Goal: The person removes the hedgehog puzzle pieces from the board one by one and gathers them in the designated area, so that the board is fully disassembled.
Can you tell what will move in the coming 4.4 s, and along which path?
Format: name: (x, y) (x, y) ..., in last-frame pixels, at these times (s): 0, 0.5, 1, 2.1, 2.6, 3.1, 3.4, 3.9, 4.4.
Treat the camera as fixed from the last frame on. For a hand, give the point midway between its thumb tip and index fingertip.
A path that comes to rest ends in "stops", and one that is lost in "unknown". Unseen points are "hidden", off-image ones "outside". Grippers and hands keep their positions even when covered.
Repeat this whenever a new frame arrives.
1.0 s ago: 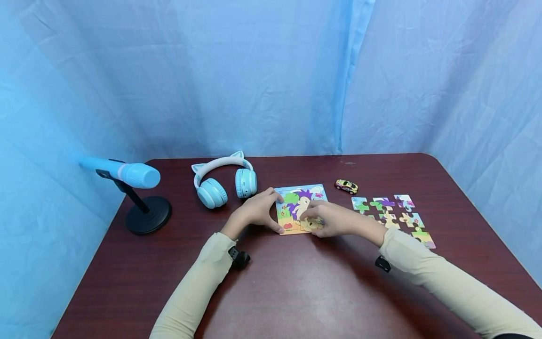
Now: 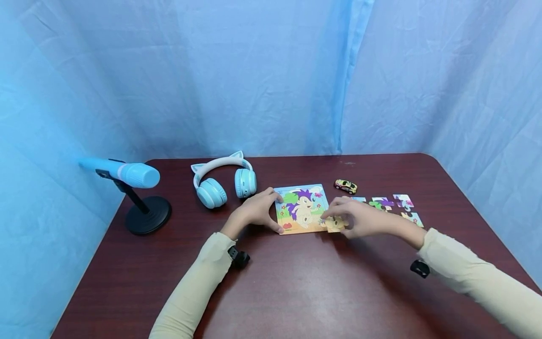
yellow hedgehog-body puzzle piece: (335, 224) (376, 231) (394, 240) (398, 242) stops
right hand: (335, 224) (375, 230) (392, 238) (395, 241) (397, 240) (395, 236) (380, 227) (338, 217) (307, 217)

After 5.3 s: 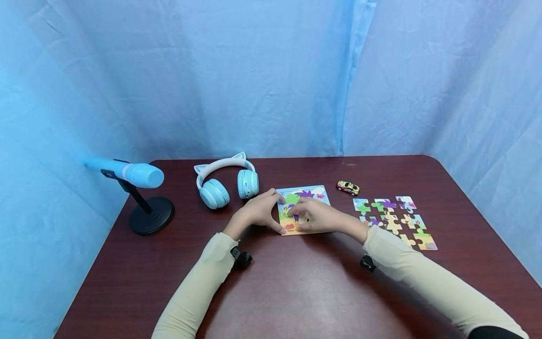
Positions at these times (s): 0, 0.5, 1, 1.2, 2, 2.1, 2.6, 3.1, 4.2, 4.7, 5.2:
corner puzzle piece with red apple: (290, 224) (290, 224) (290, 224) (290, 223) (289, 224) (289, 224) (298, 220) (333, 220) (374, 241) stops
right hand: (297, 222) (296, 222) (293, 220) (291, 220) (291, 221) (291, 222) (299, 221) (333, 221) (371, 241) stops

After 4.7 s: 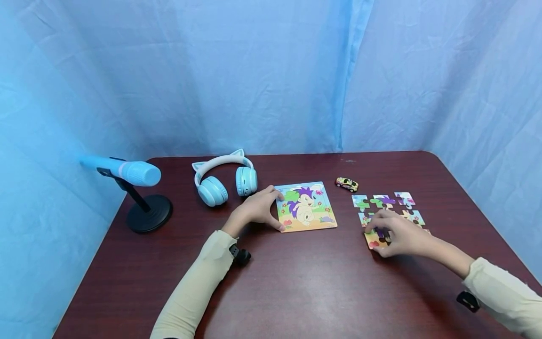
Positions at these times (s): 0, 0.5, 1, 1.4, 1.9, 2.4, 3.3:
right hand: (372, 241) (372, 240) (371, 240) (372, 240) (372, 240) (368, 237) (353, 217)

